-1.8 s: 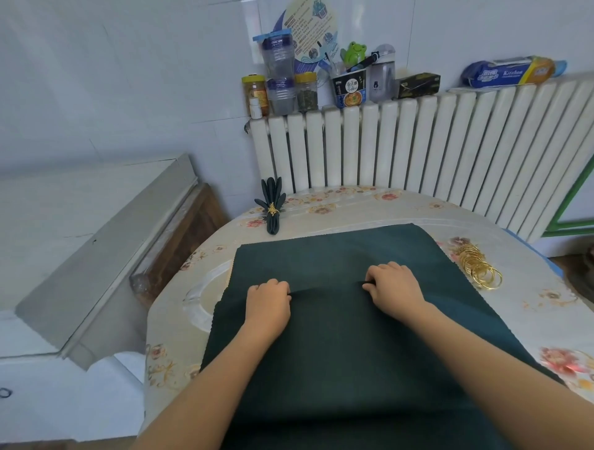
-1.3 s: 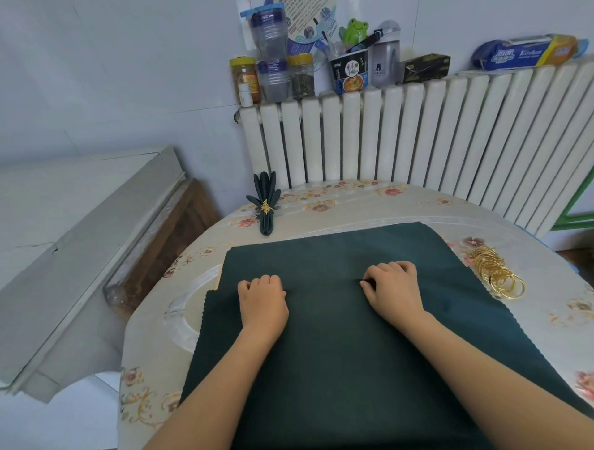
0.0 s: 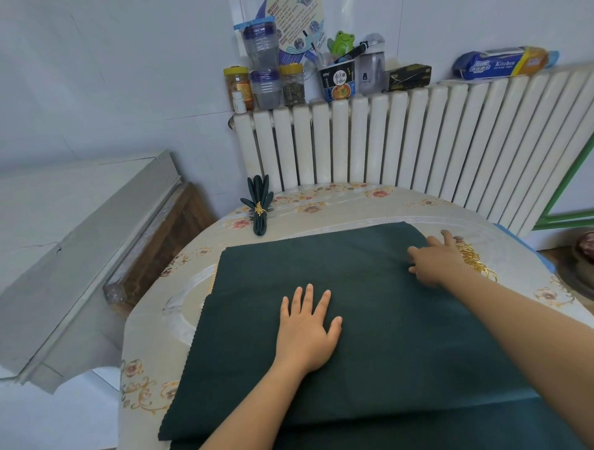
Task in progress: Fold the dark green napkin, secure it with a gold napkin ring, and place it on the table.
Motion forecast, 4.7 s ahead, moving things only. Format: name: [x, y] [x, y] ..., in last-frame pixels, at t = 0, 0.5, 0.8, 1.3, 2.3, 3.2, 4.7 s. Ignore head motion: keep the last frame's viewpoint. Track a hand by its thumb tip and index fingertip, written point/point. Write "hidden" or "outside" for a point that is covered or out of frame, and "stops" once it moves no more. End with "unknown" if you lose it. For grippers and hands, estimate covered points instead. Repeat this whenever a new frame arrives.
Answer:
dark green cloth napkin: [345, 332] [338, 328] [340, 334] [345, 340] [344, 338] [353, 343] [358, 350]
left hand: [340, 314]/[326, 285] [333, 309]/[326, 291] [360, 368]/[346, 326] [358, 374]/[347, 332] [244, 330]/[252, 320] [256, 327]/[265, 317] [277, 387]/[273, 349]
right hand: [410, 261]/[415, 257] [379, 297]/[371, 282] [365, 350]/[361, 318] [427, 349]/[427, 316] [317, 391]/[316, 371] [324, 371]/[319, 333] [333, 408]/[332, 392]

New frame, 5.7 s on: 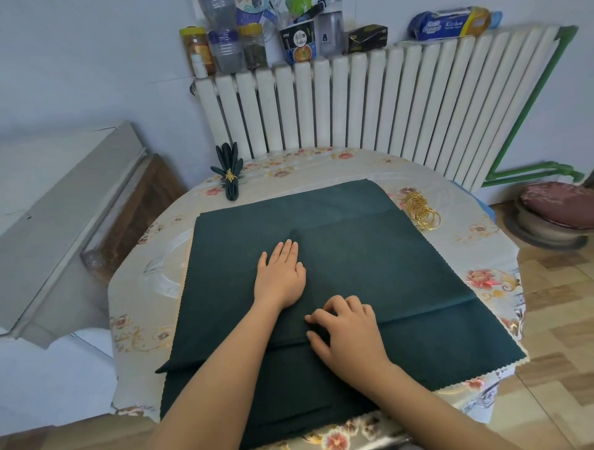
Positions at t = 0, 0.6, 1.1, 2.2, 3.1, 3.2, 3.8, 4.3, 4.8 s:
dark green cloth napkin: [325, 276] [324, 283] [325, 281] [317, 289] [316, 296] [315, 296] [314, 286] [321, 284] [325, 284]
left hand: [297, 260]/[293, 240] [299, 259]/[294, 237] [296, 258]/[291, 237] [314, 263]/[302, 236] [282, 335]/[279, 334] [270, 348]/[270, 343] [274, 280]/[277, 286] [274, 249]/[272, 234] [280, 249]/[291, 229]
right hand: [310, 333]/[311, 328] [373, 226]/[364, 206] [384, 223]/[377, 221] [316, 307]/[317, 305] [316, 336]/[321, 336] [316, 332]/[322, 337] [306, 336]/[321, 342] [309, 331]/[324, 335] [312, 329]/[318, 324]

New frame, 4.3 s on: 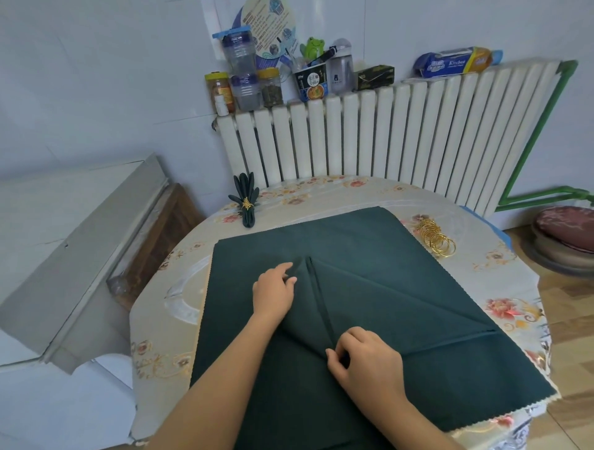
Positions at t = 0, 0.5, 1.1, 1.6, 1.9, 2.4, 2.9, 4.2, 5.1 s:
dark green cloth napkin: [339, 311] [343, 311] [344, 309] [339, 312] [340, 311] [346, 311] [337, 318] [319, 314] [325, 331]
left hand: [291, 274]/[289, 260] [296, 274]/[308, 255] [318, 298]/[328, 296] [347, 355]/[348, 342] [355, 350]/[345, 347] [366, 351]/[354, 340] [346, 361]/[339, 367] [319, 337]/[336, 325] [352, 353]/[348, 326]
right hand: [328, 359]/[344, 364] [331, 357]/[337, 352] [332, 362]/[336, 358] [374, 345]/[362, 333] [380, 354]/[377, 350] [385, 350]/[388, 359] [394, 296]/[397, 292] [339, 311]/[337, 306] [379, 381]/[371, 373]

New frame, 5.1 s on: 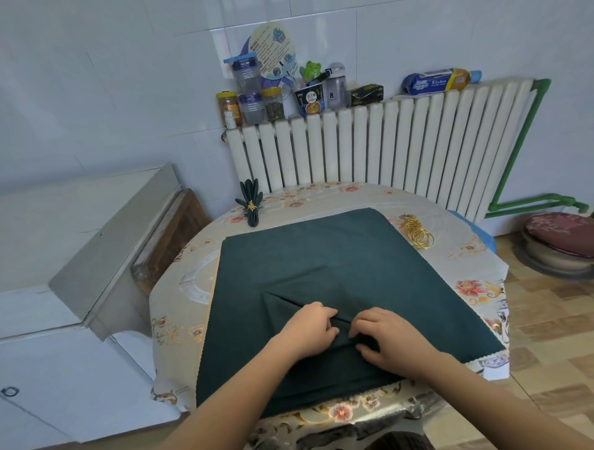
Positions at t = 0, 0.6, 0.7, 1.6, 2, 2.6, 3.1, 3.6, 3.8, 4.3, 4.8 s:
dark green cloth napkin: [316, 306] [309, 305] [309, 304] [311, 309] [325, 303] [317, 309] [314, 310] [312, 314] [315, 314] [316, 317] [313, 330]
left hand: [338, 324]/[336, 304] [297, 324]/[290, 331] [295, 313]/[277, 322] [331, 295]/[340, 286] [345, 299]/[349, 289] [326, 307]/[342, 294] [325, 315]/[337, 298] [326, 319]/[325, 312] [326, 317]/[331, 296] [327, 319]/[318, 307] [308, 331]/[303, 317]
right hand: [359, 343]/[354, 339] [351, 327]/[356, 330] [350, 324]/[352, 324] [349, 336]/[345, 332] [353, 326]/[347, 327] [351, 339]/[353, 321] [352, 346]/[349, 333] [342, 318]/[350, 318] [343, 319]/[350, 304] [343, 316]/[350, 307] [337, 328]/[339, 320]

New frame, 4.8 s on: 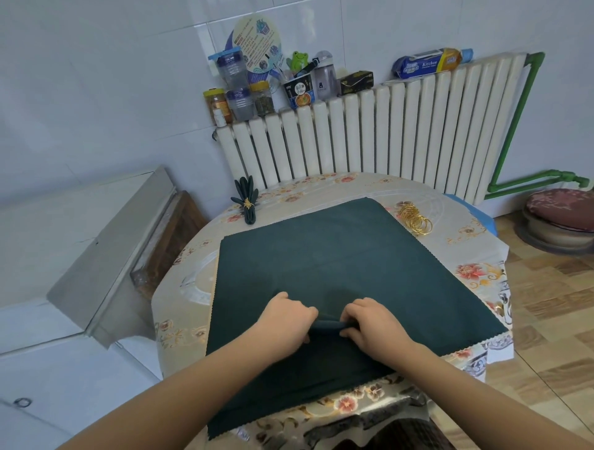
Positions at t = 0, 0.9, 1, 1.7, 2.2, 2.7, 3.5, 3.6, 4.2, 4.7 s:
dark green cloth napkin: [314, 327] [300, 315] [299, 317] [304, 314] [322, 290] [334, 245] [335, 244] [334, 246] [328, 280] [323, 303]
gold leaf napkin ring: hidden hidden hidden hidden hidden [414, 226] [402, 233] [394, 242] [349, 279] [338, 315]
left hand: [308, 328]/[303, 315] [290, 323]/[279, 292] [290, 320]/[296, 300] [309, 320]/[307, 308] [329, 296]/[328, 286] [337, 243]/[335, 240] [337, 242]/[335, 239] [335, 245]/[334, 243] [334, 278]/[335, 273] [327, 305]/[338, 296]
right hand: [337, 323]/[339, 315] [330, 317]/[330, 315] [329, 319]/[326, 320] [333, 328]/[337, 325] [350, 287]/[346, 284] [405, 232]/[420, 221] [398, 244]/[404, 230] [390, 255]/[394, 239] [344, 288]/[345, 273] [326, 325]/[346, 309]

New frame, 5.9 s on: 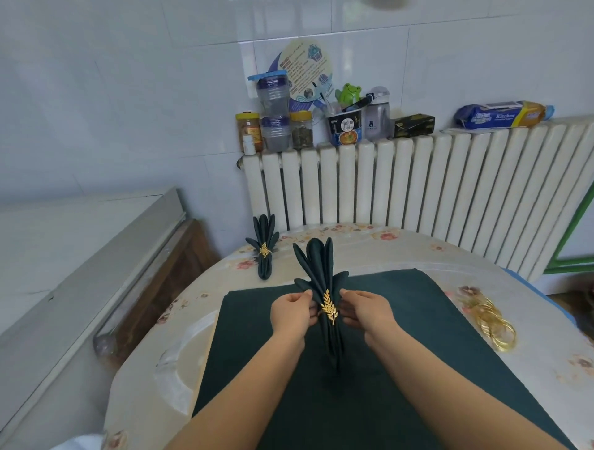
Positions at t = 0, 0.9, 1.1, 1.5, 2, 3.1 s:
dark green cloth napkin: [326, 297] [293, 235] stops
gold leaf napkin ring: [329, 307] [293, 238] stops
dark green cloth napkin: [353, 376] [353, 376] [353, 376] [353, 376] [353, 376] [351, 355]
right hand: [342, 293]/[341, 298] [302, 232]/[301, 234] [303, 240]/[298, 237] [318, 256]/[314, 250] [348, 342]/[333, 326] outside

